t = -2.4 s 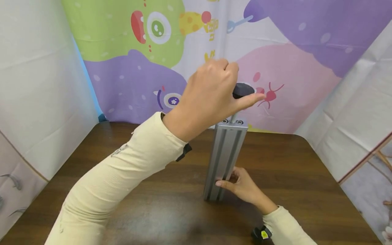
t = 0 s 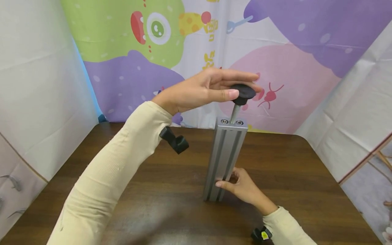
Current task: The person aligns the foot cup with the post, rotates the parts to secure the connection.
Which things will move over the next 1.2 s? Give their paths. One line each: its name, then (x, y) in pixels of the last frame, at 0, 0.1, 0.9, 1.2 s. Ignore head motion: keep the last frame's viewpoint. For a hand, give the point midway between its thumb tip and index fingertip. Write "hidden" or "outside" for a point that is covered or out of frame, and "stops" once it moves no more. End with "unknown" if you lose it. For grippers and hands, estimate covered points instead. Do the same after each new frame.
left hand: (243, 87) (243, 87) (244, 103) (244, 98)

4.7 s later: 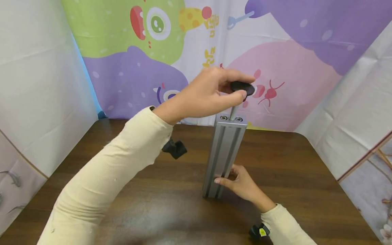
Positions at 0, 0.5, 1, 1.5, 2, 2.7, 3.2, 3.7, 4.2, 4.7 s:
left hand: (245, 91) (245, 88) (244, 95) (245, 91) (244, 88) (242, 97) (240, 90) (234, 91) (240, 91) (237, 86)

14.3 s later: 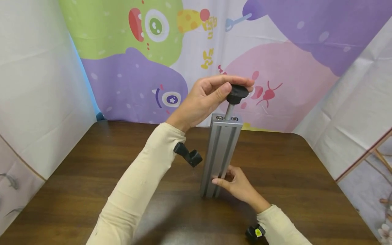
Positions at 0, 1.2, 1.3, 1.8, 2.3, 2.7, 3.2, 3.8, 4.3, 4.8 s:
left hand: (235, 86) (235, 92) (234, 91) (231, 88) (229, 81) (239, 96) (231, 89) (230, 87) (238, 96) (235, 94)

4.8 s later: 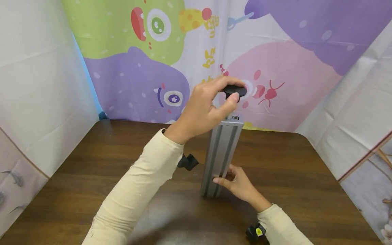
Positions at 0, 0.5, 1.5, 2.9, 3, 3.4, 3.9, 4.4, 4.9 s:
left hand: (236, 93) (236, 91) (239, 95) (234, 95) (235, 95) (234, 85) (235, 83) (240, 96) (238, 93)

